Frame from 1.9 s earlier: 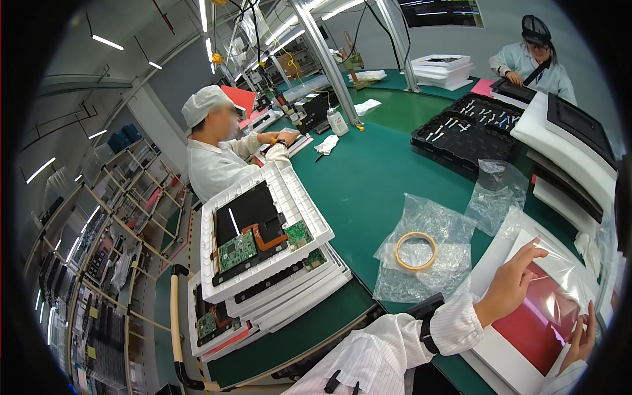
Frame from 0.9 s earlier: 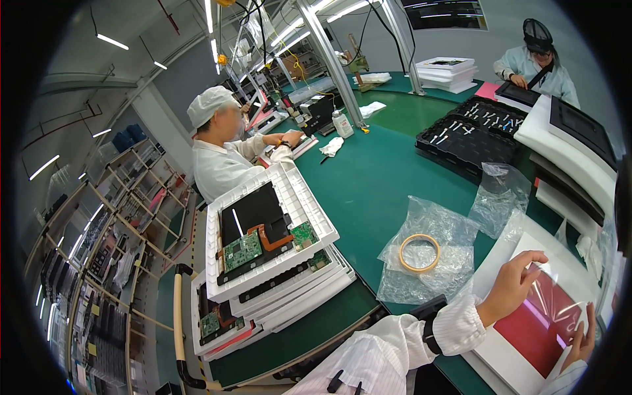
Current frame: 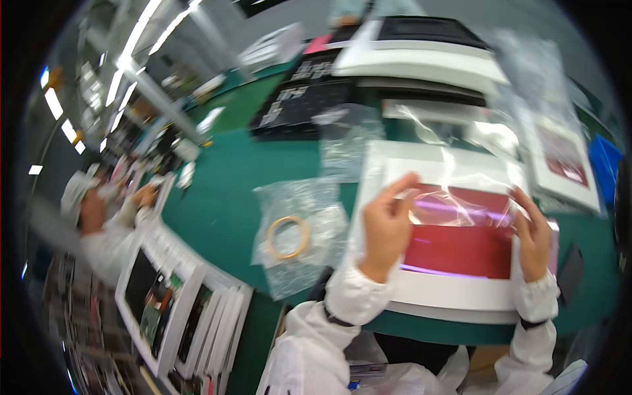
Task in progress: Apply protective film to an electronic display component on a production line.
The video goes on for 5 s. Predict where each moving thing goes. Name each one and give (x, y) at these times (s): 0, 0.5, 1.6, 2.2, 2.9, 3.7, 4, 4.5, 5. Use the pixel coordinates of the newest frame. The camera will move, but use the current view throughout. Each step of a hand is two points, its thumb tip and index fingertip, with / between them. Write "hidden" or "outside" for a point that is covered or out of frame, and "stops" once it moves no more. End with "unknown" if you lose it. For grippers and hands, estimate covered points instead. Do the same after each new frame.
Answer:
clear protective film sheet: (460, 170) (480, 173) (468, 177) (466, 186) (470, 182) (460, 184) (462, 181) (470, 177) (440, 178)
left hand: (419, 191)/(418, 174) (412, 190)/(405, 171) (395, 180)/(376, 162) (404, 183)/(403, 190) (393, 179)/(398, 180) (404, 181)/(409, 179) (393, 178)/(397, 176) (387, 180)/(393, 179) (414, 209)/(412, 193)
right hand: (521, 213)/(520, 189) (540, 216)/(535, 190) (540, 214)/(535, 198) (538, 214)/(534, 204) (536, 220)/(538, 215) (538, 221)/(539, 221) (538, 217)/(544, 214) (536, 218)/(537, 215) (501, 241)/(520, 201)

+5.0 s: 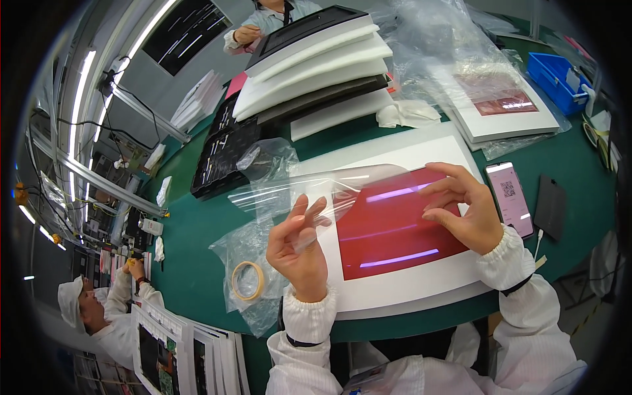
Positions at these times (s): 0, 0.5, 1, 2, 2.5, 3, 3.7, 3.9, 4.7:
clear protective film sheet: (321, 190) (384, 214) (387, 207) (413, 201) (400, 192) (387, 207) (399, 178) (396, 177) (392, 181)
left hand: (305, 229)/(300, 215) (315, 254)/(318, 243) (334, 241)/(317, 236) (321, 218)/(298, 204) (310, 217)/(305, 207) (332, 213)/(321, 201) (343, 209)/(337, 201) (341, 206)/(334, 196) (346, 210)/(336, 212)
right hand: (427, 215)/(431, 166) (435, 200)/(446, 144) (450, 187)/(448, 176) (459, 190)/(461, 175) (470, 185)/(477, 165) (476, 184)/(475, 164) (486, 167)/(482, 151) stops

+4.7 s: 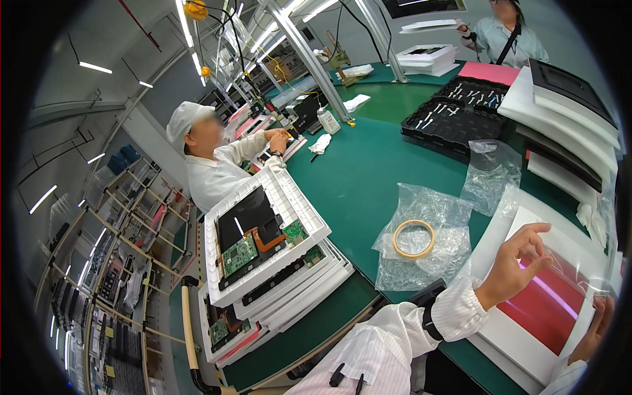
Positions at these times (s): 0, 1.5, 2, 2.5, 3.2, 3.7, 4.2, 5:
clear protective film sheet: (568, 265) (565, 266) (565, 241) (547, 203) (534, 243) (540, 242) (537, 247) (538, 258)
left hand: (548, 260)/(539, 254) (549, 262)/(546, 254) (538, 243)/(535, 235) (517, 227)/(503, 207) (512, 236)/(501, 203) (514, 257)/(532, 212) (522, 242)/(519, 239) (519, 248)/(521, 239)

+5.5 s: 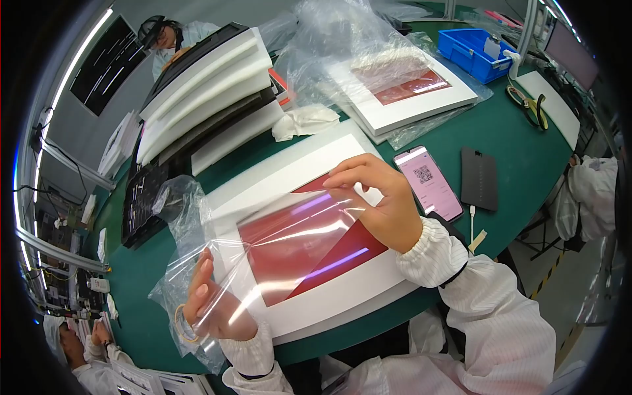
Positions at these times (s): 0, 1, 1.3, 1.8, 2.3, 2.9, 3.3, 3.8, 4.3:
clear protective film sheet: (272, 252) (271, 233) (273, 232) (278, 217) (271, 219) (267, 223) stops
left hand: (207, 311)/(205, 287) (189, 277)/(185, 268) (185, 274)/(188, 269) (187, 271)/(193, 262) (184, 273)/(190, 263) (183, 274)/(190, 267) (185, 274)/(193, 268) (179, 273)/(187, 258) (178, 276)/(185, 261)
right hand: (341, 193)/(332, 184) (346, 199)/(339, 185) (351, 192)/(340, 186) (353, 183)/(349, 169) (349, 186)/(346, 174) (350, 187)/(347, 174) (352, 188)/(349, 173) (336, 197)/(333, 186) (331, 196)/(326, 186)

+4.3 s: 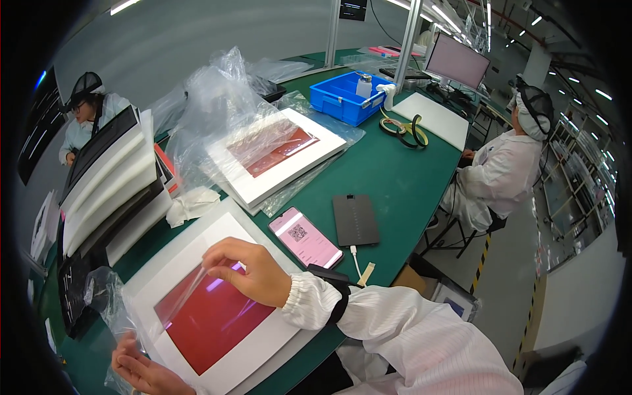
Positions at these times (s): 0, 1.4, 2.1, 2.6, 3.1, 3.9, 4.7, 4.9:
clear protective film sheet: (170, 301) (163, 301) (170, 295) (174, 305) (175, 299) (174, 295) (179, 283) (179, 284)
left hand: (118, 359)/(120, 345) (119, 357)/(110, 344) (128, 343)/(107, 340) (151, 333)/(105, 328) (146, 333)/(130, 318) (160, 346)/(149, 320) (142, 342)/(154, 328) (142, 343)/(154, 329)
right hand: (214, 273)/(208, 265) (208, 274)/(208, 274) (210, 275)/(214, 263) (217, 271)/(217, 259) (216, 267)/(217, 256) (213, 265)/(215, 256) (212, 267)/(209, 258) (211, 260)/(210, 262)

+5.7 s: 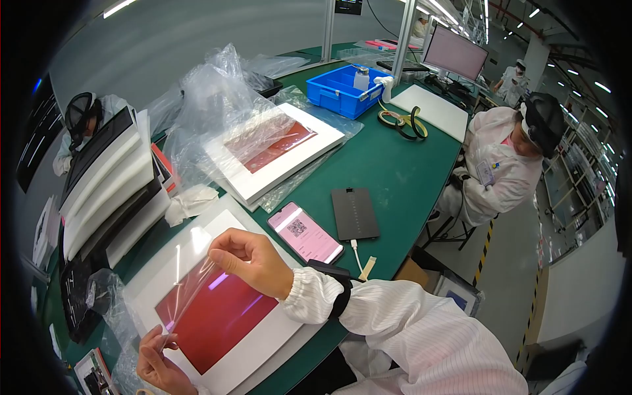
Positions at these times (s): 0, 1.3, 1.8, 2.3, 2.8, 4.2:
left hand: (140, 345)/(162, 337) (146, 343)/(158, 334) (145, 344)/(159, 336) (145, 343)/(159, 337) (146, 344)/(158, 338) (156, 348)/(159, 336)

